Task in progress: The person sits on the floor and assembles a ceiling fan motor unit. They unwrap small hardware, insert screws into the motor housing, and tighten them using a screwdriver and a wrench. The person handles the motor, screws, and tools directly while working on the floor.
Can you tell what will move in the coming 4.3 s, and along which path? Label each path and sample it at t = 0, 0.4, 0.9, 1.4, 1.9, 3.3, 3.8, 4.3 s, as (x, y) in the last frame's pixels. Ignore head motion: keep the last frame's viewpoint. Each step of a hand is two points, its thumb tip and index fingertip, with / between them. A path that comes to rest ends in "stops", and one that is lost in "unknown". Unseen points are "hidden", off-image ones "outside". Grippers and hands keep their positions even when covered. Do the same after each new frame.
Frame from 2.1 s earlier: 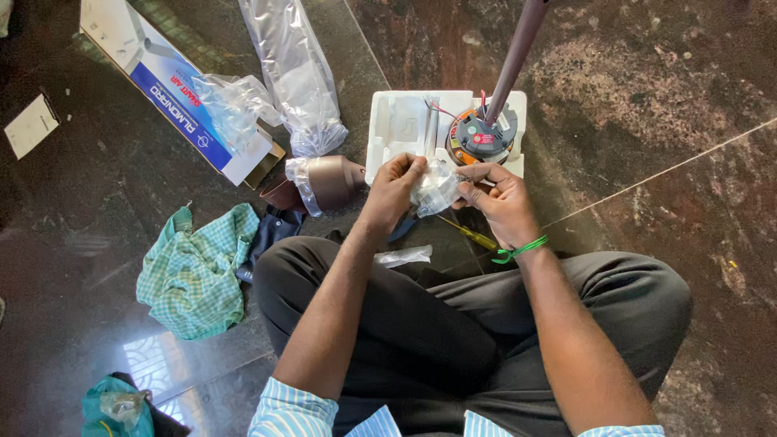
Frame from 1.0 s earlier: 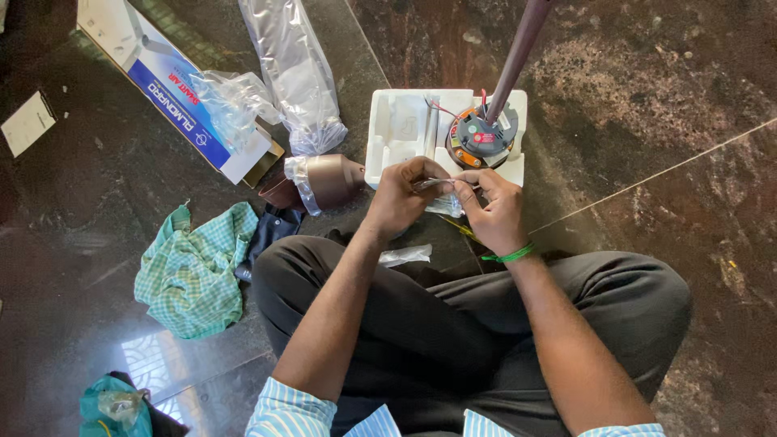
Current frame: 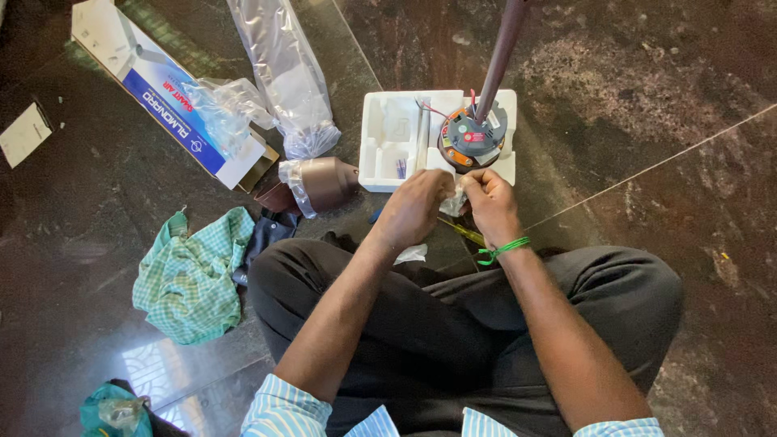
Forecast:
small clear plastic hardware bag: (453, 200) (450, 199) (442, 187) (437, 207) (445, 198) (391, 149) (377, 139) (346, 96)
torn scrap of clear plastic: hidden (463, 191) (570, 154) (638, 117) stops
metal shackle clamp hardware: hidden hidden hidden hidden (452, 212) (461, 184) stops
left hand: (442, 197)/(449, 184) (446, 197)/(452, 193) (438, 182)/(448, 174) (447, 184)/(435, 164) (452, 189)/(456, 176) (374, 143)/(365, 140) (366, 146)/(351, 140) (364, 133)/(323, 124)
right hand: (464, 178)/(461, 183) (470, 180)/(473, 183) (559, 160)/(579, 137) (458, 193)/(449, 190) (475, 177)/(452, 173) (477, 180)/(467, 175) stops

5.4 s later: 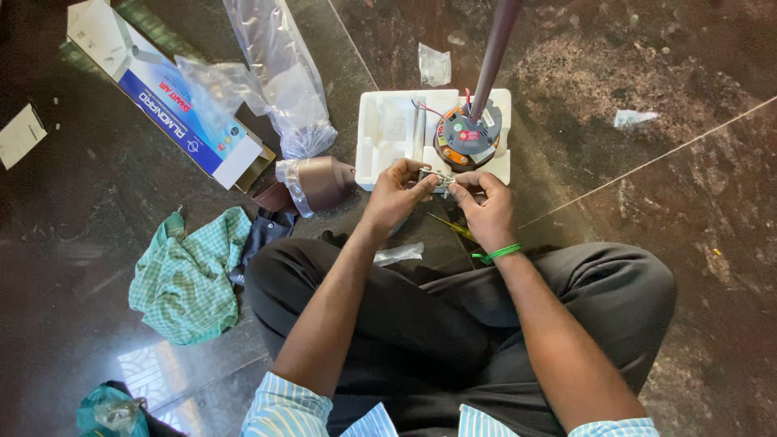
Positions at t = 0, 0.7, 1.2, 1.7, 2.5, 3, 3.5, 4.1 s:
metal shackle clamp hardware: (431, 177) (434, 206) (428, 209) (425, 216) stops
silver steel bolt: (446, 181) (465, 183) (458, 183) (454, 184) (452, 181) (455, 184) (450, 178) (449, 183)
left hand: (435, 178)/(431, 170) (437, 204)/(426, 194) (424, 190)/(432, 182) (444, 187)/(451, 177) (444, 188)/(451, 175) (441, 189)/(446, 179) (445, 184)/(447, 177) (445, 181)/(451, 180)
right hand: (452, 186)/(456, 181) (476, 175)/(476, 167) (467, 178)/(461, 168) (466, 178)/(459, 175) (454, 188)/(455, 173) (458, 191)/(459, 173) (460, 182)/(461, 171) (454, 192)/(451, 175)

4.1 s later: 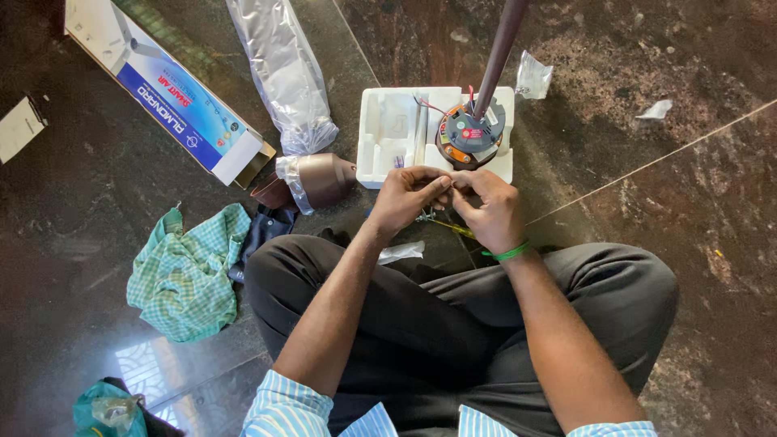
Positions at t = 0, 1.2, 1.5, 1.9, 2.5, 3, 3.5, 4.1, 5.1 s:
left hand: (446, 180)/(452, 180) (444, 184)/(451, 186) (446, 187)/(452, 188) (445, 185)/(453, 185) (443, 180)/(451, 180) (438, 175)/(447, 172) (442, 179)/(450, 174) (442, 185)/(450, 182) (447, 218)/(456, 182)
right hand: (455, 192)/(452, 175) (453, 198)/(456, 186) (453, 199)/(456, 186) (454, 196)/(457, 188) (452, 194)/(456, 187) (453, 191)/(461, 181) (454, 188)/(461, 184) (452, 193)/(456, 186) (471, 188)/(466, 183)

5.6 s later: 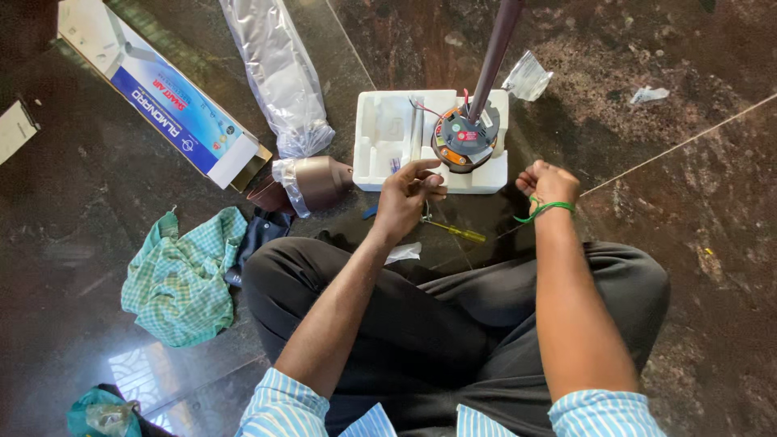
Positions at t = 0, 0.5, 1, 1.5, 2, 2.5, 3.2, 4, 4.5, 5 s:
silver steel bolt: (431, 180) (437, 178) (443, 177) (452, 188) stops
left hand: (437, 178)/(441, 163) (436, 182)/(443, 170) (441, 181)/(447, 169) (448, 192)/(445, 170) (445, 192)/(450, 187) stops
right hand: (538, 159)/(537, 162) (535, 173)/(532, 175) (520, 163)/(525, 169) (459, 190)/(455, 185) (462, 190)/(457, 187) (464, 194)/(458, 182) (465, 192)/(460, 180) (470, 180)/(460, 183) stops

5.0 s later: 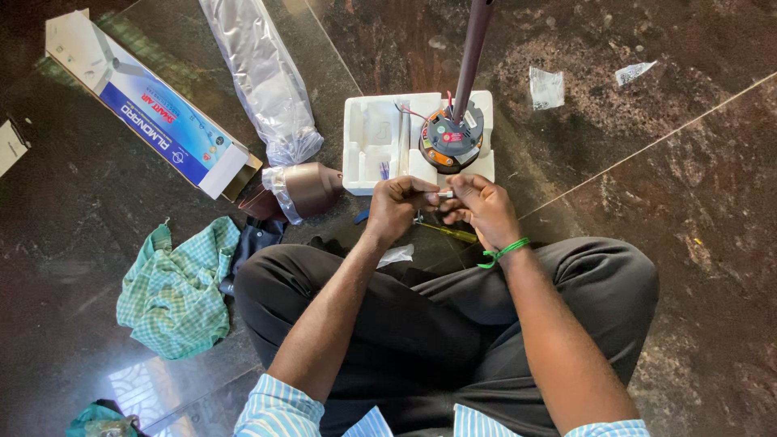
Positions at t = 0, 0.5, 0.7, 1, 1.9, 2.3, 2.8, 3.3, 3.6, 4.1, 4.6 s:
right hand: (458, 184)/(448, 186) (450, 195)/(448, 188) (447, 198)/(448, 186) (454, 183)/(446, 194) (455, 195)/(448, 186) (451, 204)/(450, 195) (450, 205)/(447, 198) (453, 196)/(444, 199) (452, 209)/(449, 196) (463, 178)/(442, 212) (454, 209)/(451, 197)

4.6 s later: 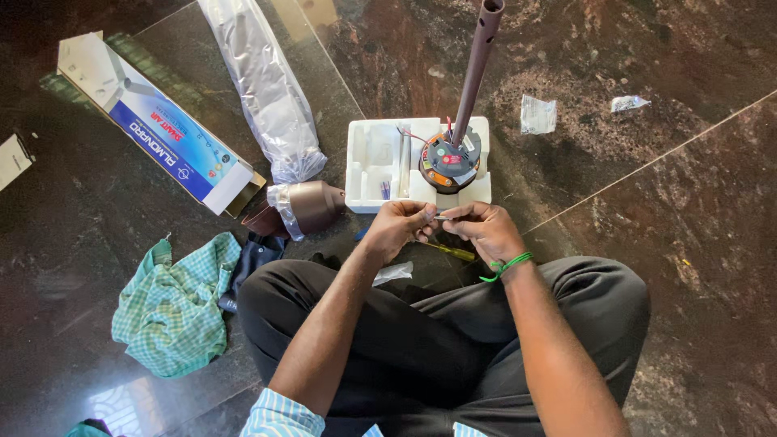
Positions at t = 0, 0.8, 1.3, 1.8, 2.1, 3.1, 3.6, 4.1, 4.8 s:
silver steel bolt: (438, 217) (436, 213) (431, 195) (433, 177) (444, 160) (449, 146) stops
left hand: (433, 206)/(438, 215) (427, 203)/(433, 209) (422, 197)/(425, 198) (432, 187)/(429, 180) (444, 165)/(437, 157) (455, 150)/(451, 140) (452, 151)/(445, 117) (428, 160)/(411, 124) (439, 231)/(435, 227)
right hand: (450, 226)/(447, 215) (456, 215)/(454, 213) (501, 226)/(499, 223) (502, 220)/(501, 222) (495, 221)/(493, 222) (494, 224)/(492, 224) (491, 224)/(491, 223) (490, 226)/(490, 225) (495, 220)/(493, 224)

